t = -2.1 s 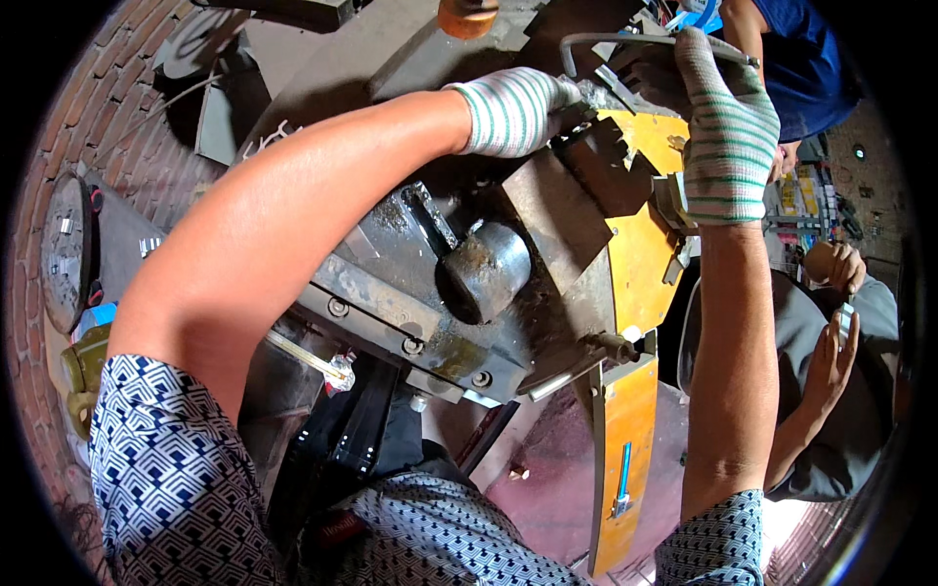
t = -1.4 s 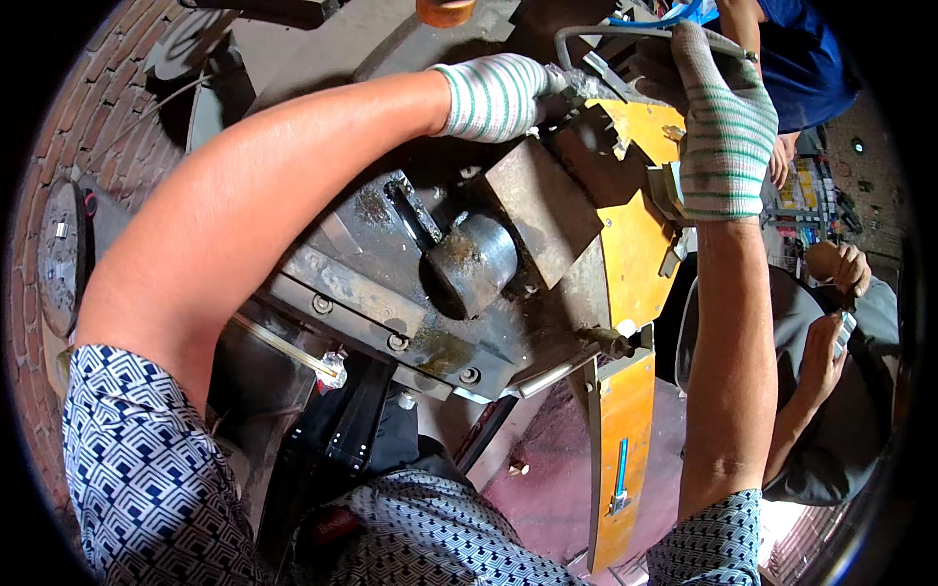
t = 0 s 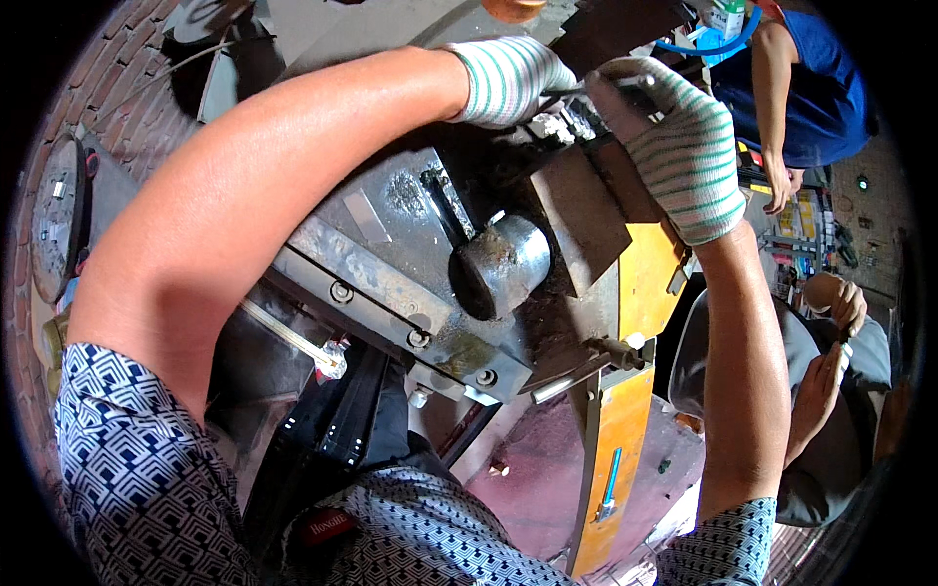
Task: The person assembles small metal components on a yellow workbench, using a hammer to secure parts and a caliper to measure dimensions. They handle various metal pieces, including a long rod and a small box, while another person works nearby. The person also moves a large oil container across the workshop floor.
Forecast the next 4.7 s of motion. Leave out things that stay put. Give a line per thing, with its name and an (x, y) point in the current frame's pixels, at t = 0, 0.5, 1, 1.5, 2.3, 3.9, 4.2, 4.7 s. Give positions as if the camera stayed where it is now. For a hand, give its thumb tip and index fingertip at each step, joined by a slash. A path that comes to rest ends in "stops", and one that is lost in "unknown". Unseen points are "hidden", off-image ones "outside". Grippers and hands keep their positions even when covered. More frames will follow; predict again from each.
L-shaped steel hex key: (589, 88) (509, 153) hidden hidden (535, 144) (604, 65) (616, 66) (611, 63)
left hand: (548, 102)/(561, 97) (548, 113)/(554, 110) (566, 125)/(567, 123) (555, 117)/(564, 116) (517, 104)/(548, 106) (573, 121)/(560, 112) (578, 125)/(566, 119) (573, 117)/(576, 116)
right hand: (592, 95)/(601, 82) (544, 161)/(544, 144) (562, 134)/(548, 113) (532, 199)/(538, 172) (658, 185)/(666, 142) (712, 183)/(689, 168) (721, 139)/(697, 121) (648, 19)/(660, 46)

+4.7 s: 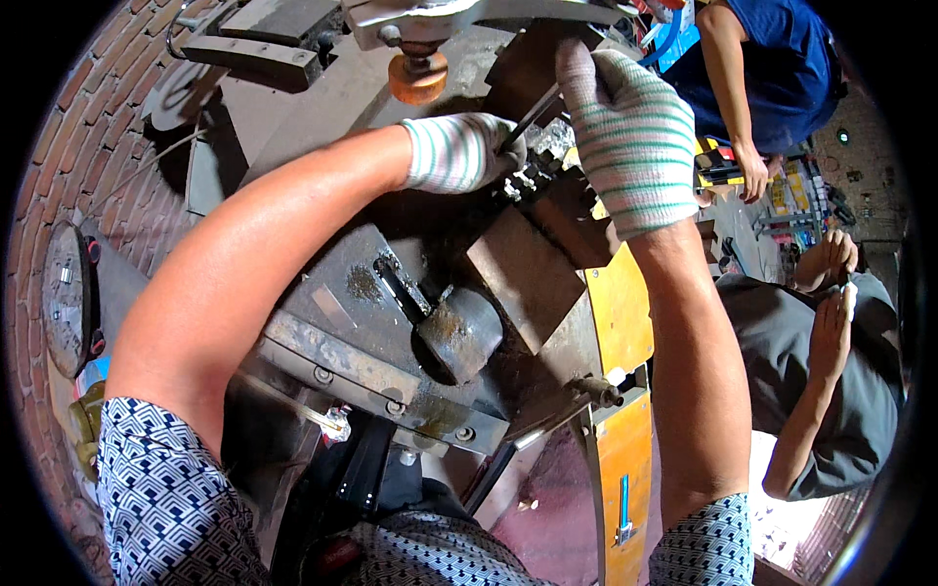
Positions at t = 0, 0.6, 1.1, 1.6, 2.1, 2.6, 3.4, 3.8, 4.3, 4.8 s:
L-shaped steel hex key: (539, 107) (564, 88) (557, 95) (547, 83) (518, 139) (533, 122) (555, 100) (497, 153) (470, 181) hidden
left hand: (517, 167)/(521, 165) (514, 127)/(516, 101) (562, 121)/(531, 129) (521, 133)/(519, 127) (507, 158)/(509, 152) (466, 166)/(470, 154) (521, 141)/(513, 140) (487, 173)/(488, 171) (455, 191)/(464, 173) (491, 156)/(489, 166)
right hand: (556, 54)/(582, 76) (585, 35)/(593, 71) (570, 71)/(568, 75) (561, 79)/(561, 82) (524, 129)/(531, 120) (478, 184)/(481, 161) (589, 56)/(576, 74) (508, 153)/(505, 132) (485, 195)/(484, 175) (457, 178)/(475, 168)

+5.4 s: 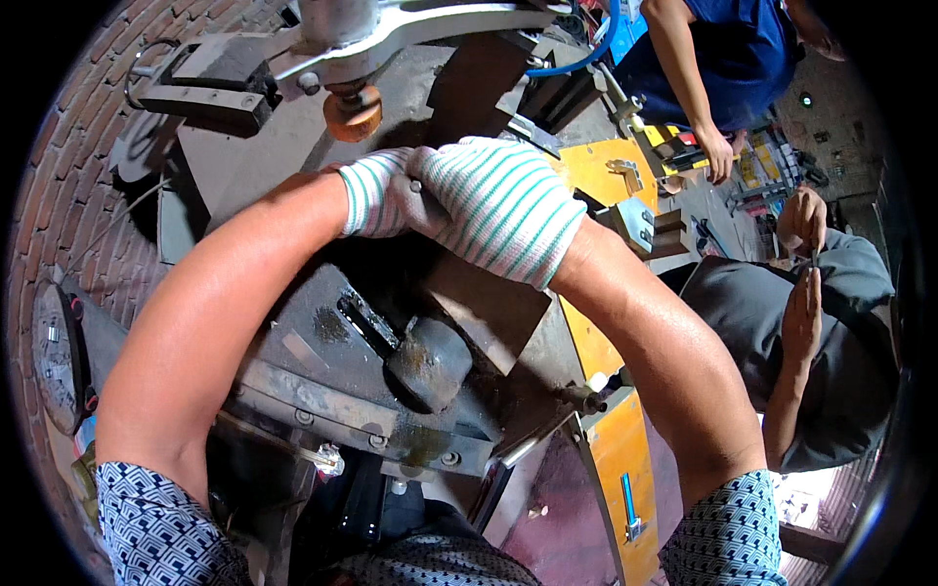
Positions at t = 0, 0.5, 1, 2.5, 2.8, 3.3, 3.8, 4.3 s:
L-shaped steel hex key: hidden hidden hidden hidden hidden hidden (477, 140) (574, 102)
left hand: (421, 152)/(443, 180) (461, 200)/(475, 174) (463, 149)/(476, 148) (440, 194)/(436, 203) (440, 213)/(439, 201) (450, 194)/(444, 189) (449, 200)/(447, 191) (447, 218)/(466, 198)
right hand: (404, 199)/(420, 184) (419, 188)/(433, 165) (446, 142)/(462, 144) (430, 193)/(445, 180) (406, 247)/(425, 231) (423, 149)/(439, 139) (473, 104)/(481, 112) (712, 112)/(667, 94)

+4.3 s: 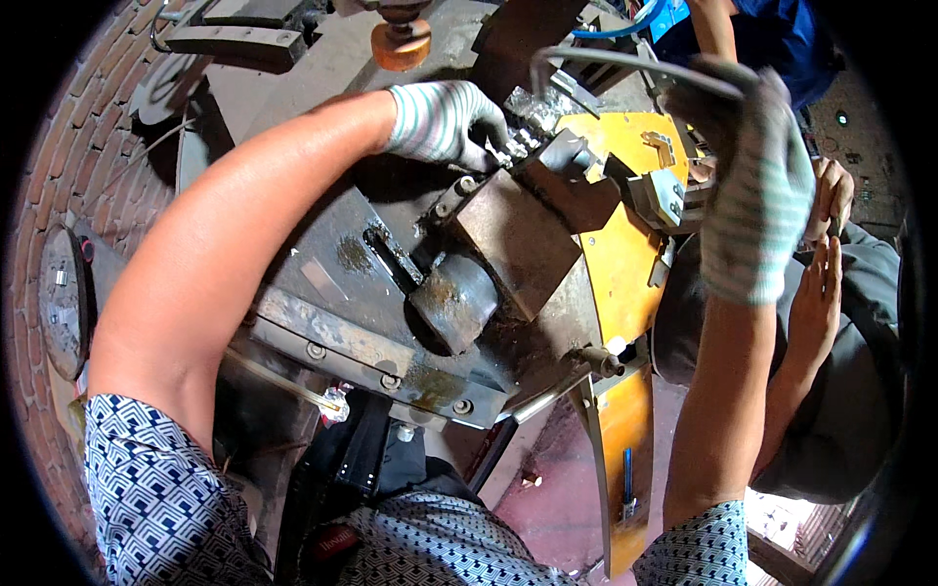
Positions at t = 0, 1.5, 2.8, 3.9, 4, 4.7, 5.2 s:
L-shaped steel hex key: (633, 63) (604, 431) (601, 432) stops
left hand: (488, 165)/(508, 148) (491, 156)/(508, 145) (491, 158)/(511, 138) (497, 155)/(505, 147) (493, 154)/(500, 147) (516, 144)/(517, 133) (538, 125)/(531, 124)
right hand: (766, 96)/(723, 73) (666, 399)/(638, 418) (656, 390)/(636, 413) stops

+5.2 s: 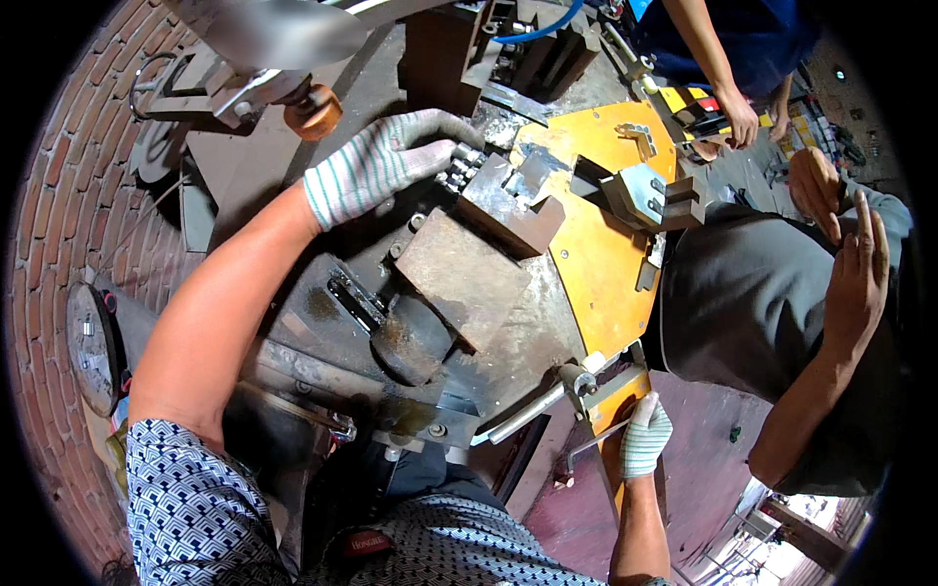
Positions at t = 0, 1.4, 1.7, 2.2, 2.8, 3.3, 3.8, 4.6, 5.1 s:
L-shaped steel hex key: (596, 438) (624, 403) (608, 342) (594, 318) (588, 302) stops
small dark steel bar: (529, 174) (529, 174) (529, 174) (529, 174) (527, 168) (538, 154) (607, 203) (607, 242) (607, 261)
left hand: (466, 152)/(472, 146) (318, 247)/(336, 233) (300, 439)/(308, 427) (314, 484)/(304, 471) (319, 474)/(310, 465) (322, 473)/(315, 466) stops
right hand: (651, 392)/(639, 420) (669, 334)/(652, 357) (601, 258)/(609, 284) (576, 240)/(592, 251) (514, 135)/(499, 155) (517, 120)/(502, 154) (612, 138)/(593, 174) (567, 184)/(568, 188) (531, 203)/(493, 184)

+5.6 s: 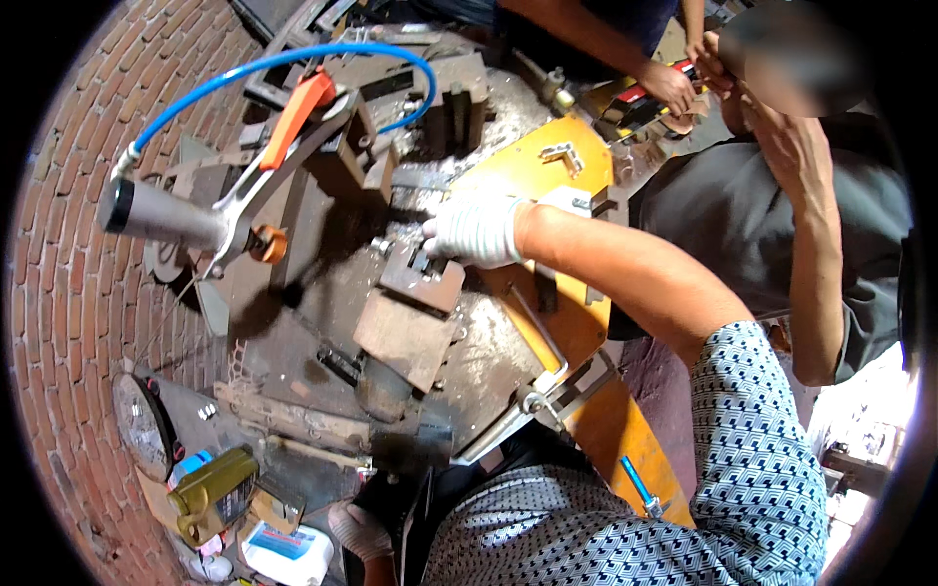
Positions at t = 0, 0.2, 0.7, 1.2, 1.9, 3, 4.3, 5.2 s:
left hand: (350, 506)/(349, 508) (352, 502)/(349, 504) (349, 504)/(350, 509) (350, 506)/(349, 506) (352, 505)/(352, 505) (354, 506)/(356, 505) (395, 269)/(383, 244) (418, 257)/(402, 248)
right hand: (456, 261)/(434, 255) (446, 260)/(430, 257) (449, 267)/(427, 255) (452, 262)/(435, 252) (438, 253)/(445, 242) (454, 247)/(435, 249) (444, 254)/(427, 248) (451, 257)/(428, 254)

